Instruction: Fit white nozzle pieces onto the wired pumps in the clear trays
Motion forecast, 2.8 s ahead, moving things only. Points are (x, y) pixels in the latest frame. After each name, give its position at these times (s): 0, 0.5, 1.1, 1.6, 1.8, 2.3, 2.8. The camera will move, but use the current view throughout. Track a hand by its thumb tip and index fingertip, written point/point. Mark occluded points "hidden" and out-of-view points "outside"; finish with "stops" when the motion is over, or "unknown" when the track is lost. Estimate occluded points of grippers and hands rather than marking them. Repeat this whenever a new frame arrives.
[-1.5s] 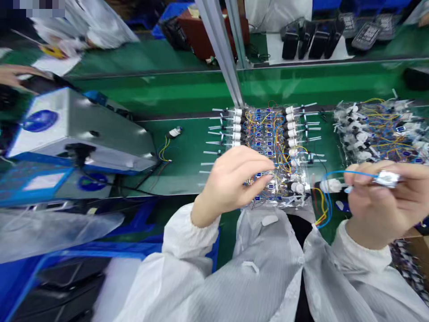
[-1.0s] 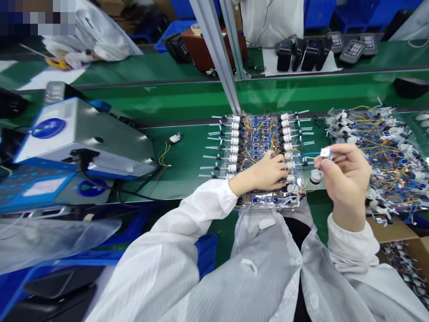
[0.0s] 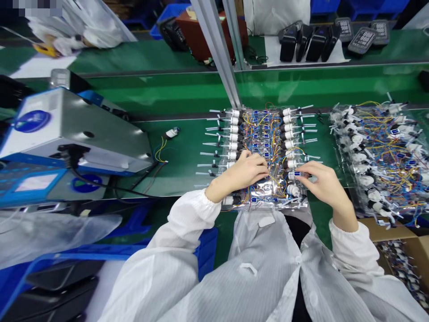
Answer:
wired pump with white head and blue valve: (292, 176) (291, 175) (291, 175) (292, 176) (293, 176) (292, 176) (289, 187)
left hand: (268, 175)/(267, 176) (272, 183)/(275, 180) (276, 187)/(274, 188) (277, 185)/(278, 182) (287, 193)/(293, 192) (284, 181)/(289, 175) (288, 207)/(286, 202)
right hand: (299, 176)/(295, 172) (305, 167)/(308, 162) (300, 171)/(299, 165) (301, 171)/(296, 168) (300, 173)/(296, 169) (303, 174)/(299, 168) (291, 178)/(285, 177)

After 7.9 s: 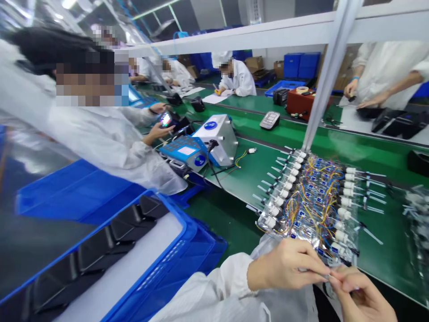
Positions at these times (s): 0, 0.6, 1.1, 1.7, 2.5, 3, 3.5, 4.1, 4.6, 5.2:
wired pump with white head and blue valve: (330, 284) (344, 291) (353, 310) outside outside (401, 260) (344, 224) (347, 225) (347, 225) hidden
wired pump with white head and yellow leads: hidden hidden hidden hidden hidden (349, 206) (349, 206) (349, 206) (354, 214) outside
left hand: (328, 285)/(328, 276) (339, 294)/(341, 286) (347, 316)/(355, 307) outside/(374, 294) (340, 223)/(348, 224) (328, 236)/(329, 229) (322, 230)/(318, 221) (318, 230)/(320, 225) (333, 240)/(344, 239) (356, 227)/(365, 219)

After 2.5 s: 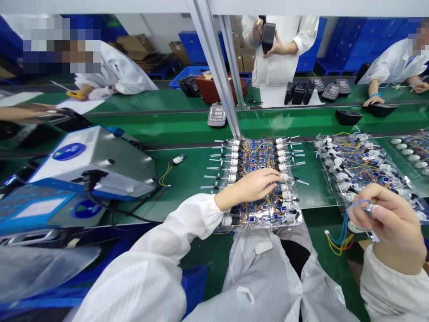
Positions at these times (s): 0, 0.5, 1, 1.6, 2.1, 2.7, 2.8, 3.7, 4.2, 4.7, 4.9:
wired pump with white head and blue valve: (355, 224) (306, 189) (282, 183) (284, 183) (284, 183) hidden hidden hidden hidden hidden hidden
wired pump with white head and yellow leads: hidden (281, 168) (281, 168) (281, 168) (288, 172) (335, 157) (342, 157) (328, 160) (332, 163) (323, 165) (312, 167)
left hand: (276, 185)/(283, 182) (275, 199)/(276, 193) (270, 197)/(266, 192) (265, 199)/(266, 194) (279, 200)/(286, 194) (287, 182)/(292, 172) (288, 178)/(291, 174) (271, 157)/(270, 159) (278, 177)/(286, 163) (283, 171)/(280, 170) (277, 158)/(275, 158)
right hand: (370, 209)/(361, 208) (313, 173)/(311, 170) (291, 180)/(291, 179) (296, 176)/(294, 171) (303, 167)/(304, 166) (392, 149)/(387, 157) (398, 149)/(394, 157) (367, 156)/(370, 161) (374, 155)/(374, 161) (351, 155)/(351, 161) (338, 151)/(336, 158)

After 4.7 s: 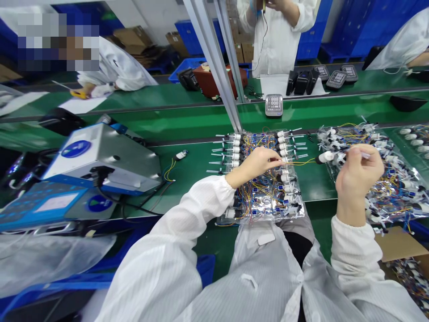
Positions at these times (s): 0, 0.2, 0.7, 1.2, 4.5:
wired pump with white head and yellow leads: (325, 157) (314, 159) (328, 159) (335, 162) (321, 178)
left hand: (284, 164)/(282, 163) (277, 151)/(275, 151) (302, 122)/(297, 126) (345, 148)/(341, 146) (275, 78)/(285, 77)
right hand: (355, 145)/(355, 152) (341, 141)/(339, 149) (363, 139)/(352, 146) (338, 145)/(339, 145) (331, 146)/(335, 146)

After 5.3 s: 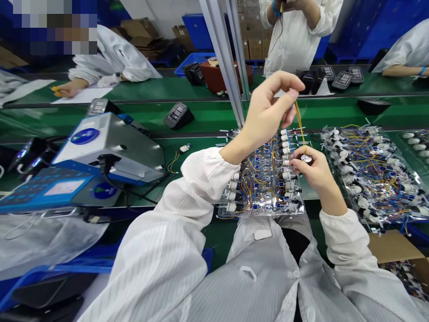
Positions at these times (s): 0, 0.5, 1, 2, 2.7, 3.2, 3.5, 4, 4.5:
wired pump with white head and blue valve: (306, 159) (324, 156) (310, 161) (304, 161) (286, 165) stops
left hand: (302, 85)/(303, 92) (296, 138)/(292, 132) (302, 170)/(305, 150) (129, 74)/(130, 68) (247, 124)/(244, 122) (286, 152)/(285, 149) (285, 154)/(284, 151) (285, 156)/(284, 153) (284, 160)/(287, 158)
right hand: (289, 160)/(292, 159) (328, 137)/(326, 141) (310, 145)/(307, 143) (303, 170)/(304, 161) (304, 163)/(307, 161) (293, 155)/(296, 153) (286, 156)/(289, 152) (286, 155)/(291, 155) (285, 159)/(290, 159)

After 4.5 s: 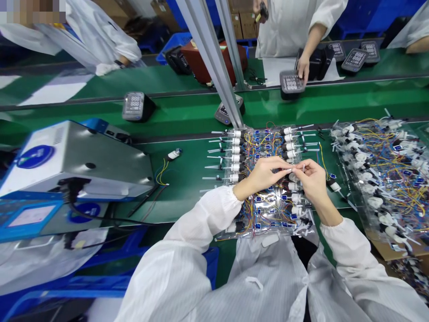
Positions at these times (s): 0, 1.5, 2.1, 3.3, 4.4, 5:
wired pump with white head and yellow leads: (334, 186) (334, 186) (336, 187) (341, 193) (284, 165) (287, 168)
left hand: (291, 172)/(295, 169) (292, 173)/(294, 162) (296, 182)/(296, 174) (356, 205)/(348, 201) (274, 165)/(280, 159) (280, 155)/(278, 154)
right hand: (293, 169)/(298, 168) (298, 172)/(305, 167) (330, 183)/(333, 173) (338, 194)/(351, 178) (410, 180)/(425, 175) (421, 174)/(428, 171)

